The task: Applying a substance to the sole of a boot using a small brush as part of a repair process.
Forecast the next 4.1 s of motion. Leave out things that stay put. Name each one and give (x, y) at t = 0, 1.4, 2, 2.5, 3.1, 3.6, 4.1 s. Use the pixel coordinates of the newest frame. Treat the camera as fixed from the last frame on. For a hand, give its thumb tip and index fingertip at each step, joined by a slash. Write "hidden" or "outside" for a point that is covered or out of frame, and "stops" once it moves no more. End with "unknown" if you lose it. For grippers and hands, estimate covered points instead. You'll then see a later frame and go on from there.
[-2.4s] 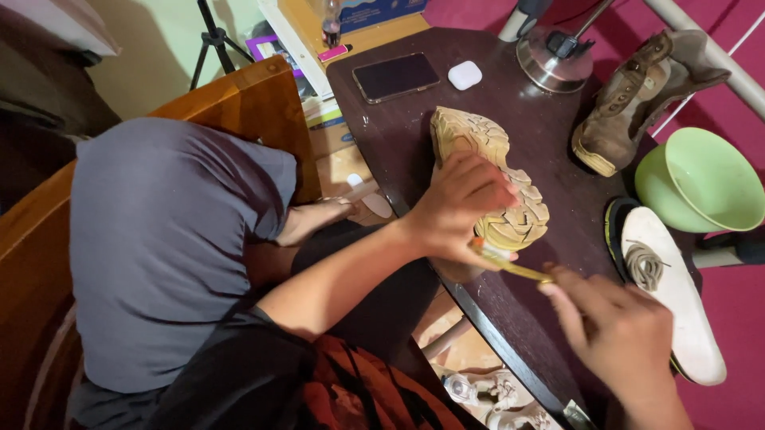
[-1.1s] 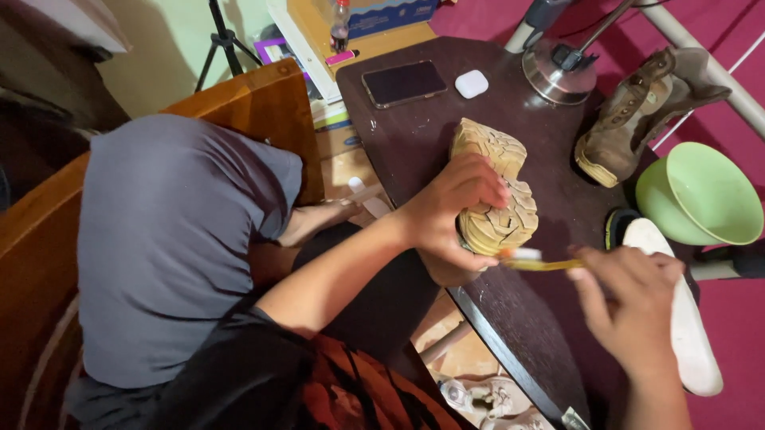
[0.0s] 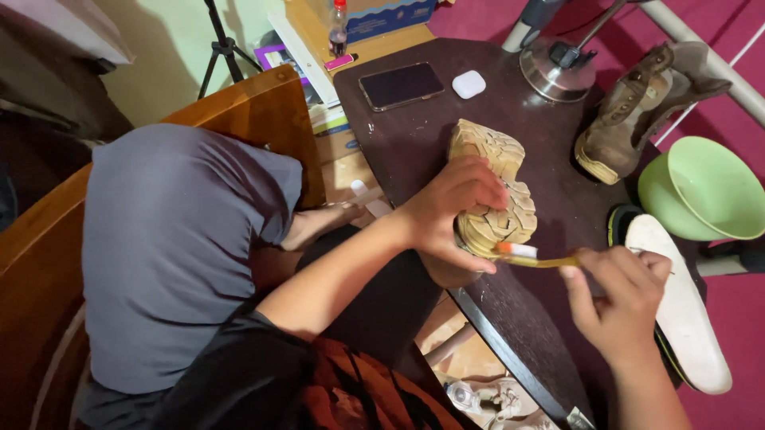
yellow toothbrush: (562, 262) (551, 263) (541, 256) (546, 240) (529, 254) (537, 265) (528, 282)
left hand: (494, 277)/(500, 211) (488, 278)/(498, 193) (493, 269)/(498, 199) (494, 275)/(495, 200) (497, 274)/(497, 198) stops
right hand: (568, 262)/(571, 263) (558, 266)/(560, 262) (546, 257)/(548, 246) (546, 245)/(539, 241) (541, 256)/(523, 256) (541, 265)/(544, 278) (540, 300)/(552, 296)

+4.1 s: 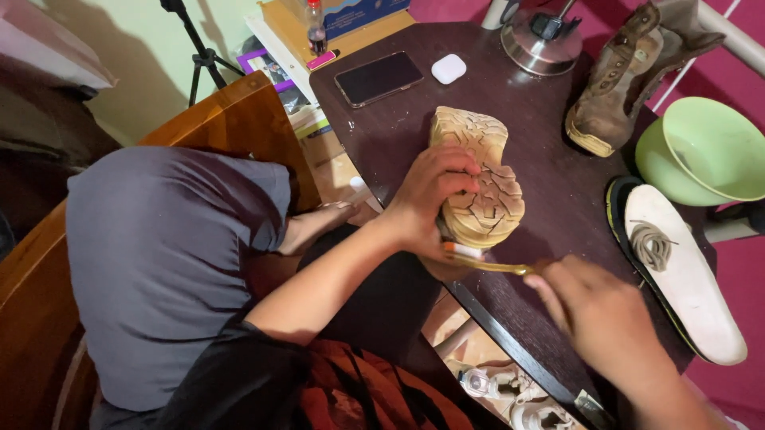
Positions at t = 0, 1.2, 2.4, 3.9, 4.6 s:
boot with tan treaded sole: (476, 183) (463, 172) stops
yellow toothbrush: (516, 269) (524, 254) (511, 256) stops
left hand: (481, 258)/(476, 189) (496, 240)/(469, 181) (496, 243)/(470, 181) (496, 247)/(472, 184) (492, 249)/(470, 182)
right hand: (530, 287)/(543, 281) (560, 275)/(534, 256) (546, 277)/(522, 256) stops

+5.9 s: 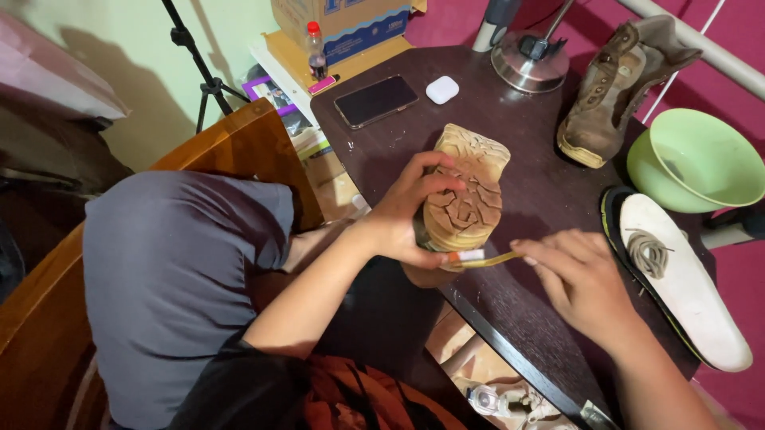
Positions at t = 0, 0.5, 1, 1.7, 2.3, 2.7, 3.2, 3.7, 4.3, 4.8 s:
boot with tan treaded sole: (466, 196) (463, 194) (465, 195) (460, 194) (462, 194) (466, 193) (455, 184) stops
yellow toothbrush: (512, 254) (517, 251) (519, 250) (509, 251) (523, 244) (525, 245) (540, 237) (526, 249) (503, 259) (506, 257)
left hand: (453, 258)/(461, 187) (450, 257)/(452, 176) (447, 260)/(450, 182) (444, 256)/(445, 180) (446, 264)/(444, 181) (454, 256)/(447, 180) (476, 248)/(445, 178) (471, 271)/(443, 178) stops
right hand: (527, 265)/(515, 249) (533, 258)/(522, 245) (537, 256)/(525, 244) (523, 259)/(513, 243) (537, 249)/(520, 240) (537, 249)/(528, 236) (563, 240)/(549, 228) (553, 251)/(537, 239) (528, 268)/(507, 251) (532, 270)/(513, 255)

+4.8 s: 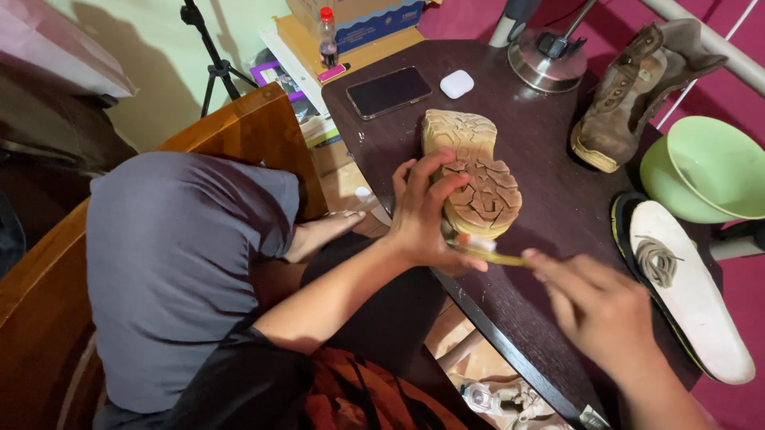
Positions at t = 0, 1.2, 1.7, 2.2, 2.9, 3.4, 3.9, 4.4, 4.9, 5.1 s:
yellow toothbrush: (521, 262) (517, 305) (526, 284) (550, 287) (487, 321) (519, 286) (571, 252) (548, 240) stops
left hand: (484, 270)/(461, 177) (495, 241)/(471, 179) (501, 248)/(473, 184) (500, 248)/(472, 182) (494, 245)/(464, 181) (499, 246)/(470, 180) (483, 246)/(463, 184) (488, 250)/(464, 186) (479, 252)/(466, 188) (479, 250)/(462, 186)
right hand: (546, 277)/(528, 260) (532, 322)/(518, 335) (534, 298)/(517, 298) (556, 306)/(541, 315) (505, 363)/(490, 361) (527, 302)/(516, 321) (549, 271)/(575, 241) (550, 260)/(548, 225) (566, 253)/(562, 229) (559, 256)/(556, 228)

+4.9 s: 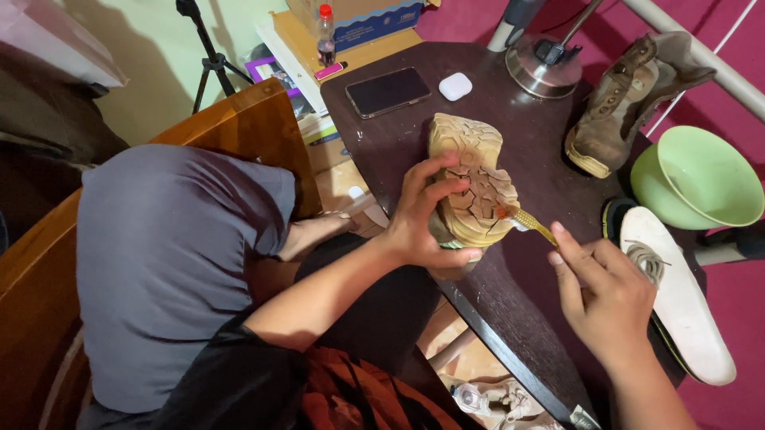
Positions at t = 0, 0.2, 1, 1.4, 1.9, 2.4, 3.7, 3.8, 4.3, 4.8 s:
yellow toothbrush: (551, 236) (546, 235) (560, 233) (528, 251) (512, 254) (537, 249) (528, 252) (528, 250) (548, 243) (534, 252)
left hand: (476, 249)/(465, 185) (475, 248)/(461, 183) (471, 240)/(448, 173) (476, 247)/(458, 172) (474, 252)/(460, 178) (479, 246)/(465, 180) (483, 256)/(467, 212) (484, 252)/(467, 213) (480, 252)/(443, 225) (483, 247)/(458, 173)
right hand: (559, 252)/(557, 228) (553, 254)/(551, 227) (577, 256)/(564, 231) (540, 255)/(531, 243) (532, 256)/(524, 247) (567, 250)/(548, 242) (544, 254)/(533, 243) (544, 255)/(534, 242) (564, 247)/(556, 237) (548, 254)/(543, 245)

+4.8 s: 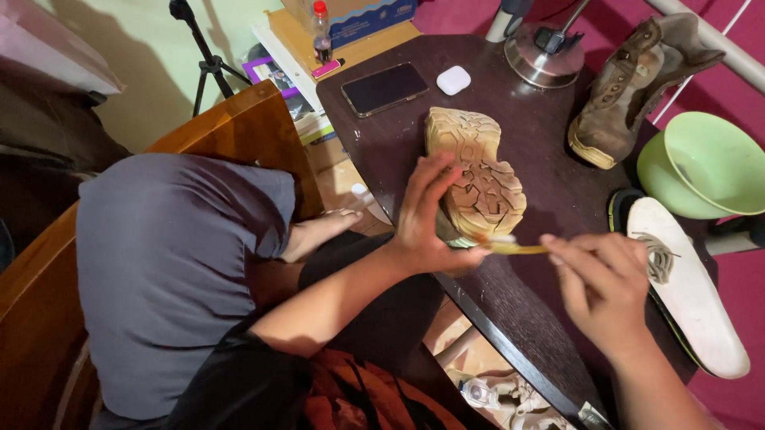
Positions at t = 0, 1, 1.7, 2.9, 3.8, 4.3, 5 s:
boot with tan treaded sole: (473, 180) (475, 181) (487, 200) (493, 197) stops
yellow toothbrush: (538, 250) (567, 229) (562, 228) (531, 256) (531, 250) (532, 251) (536, 240)
left hand: (486, 246)/(457, 172) (488, 248)/(468, 184) (476, 265)/(468, 190) (484, 271)/(473, 190) (488, 270)/(472, 186) (490, 271)/(475, 186) (487, 268)/(469, 181)
right hand: (553, 251)/(547, 243) (583, 235)/(575, 224) (572, 229)/(564, 221) (537, 253)/(535, 242) (541, 254)/(534, 238) (540, 254)/(535, 238) (546, 243)/(545, 242)

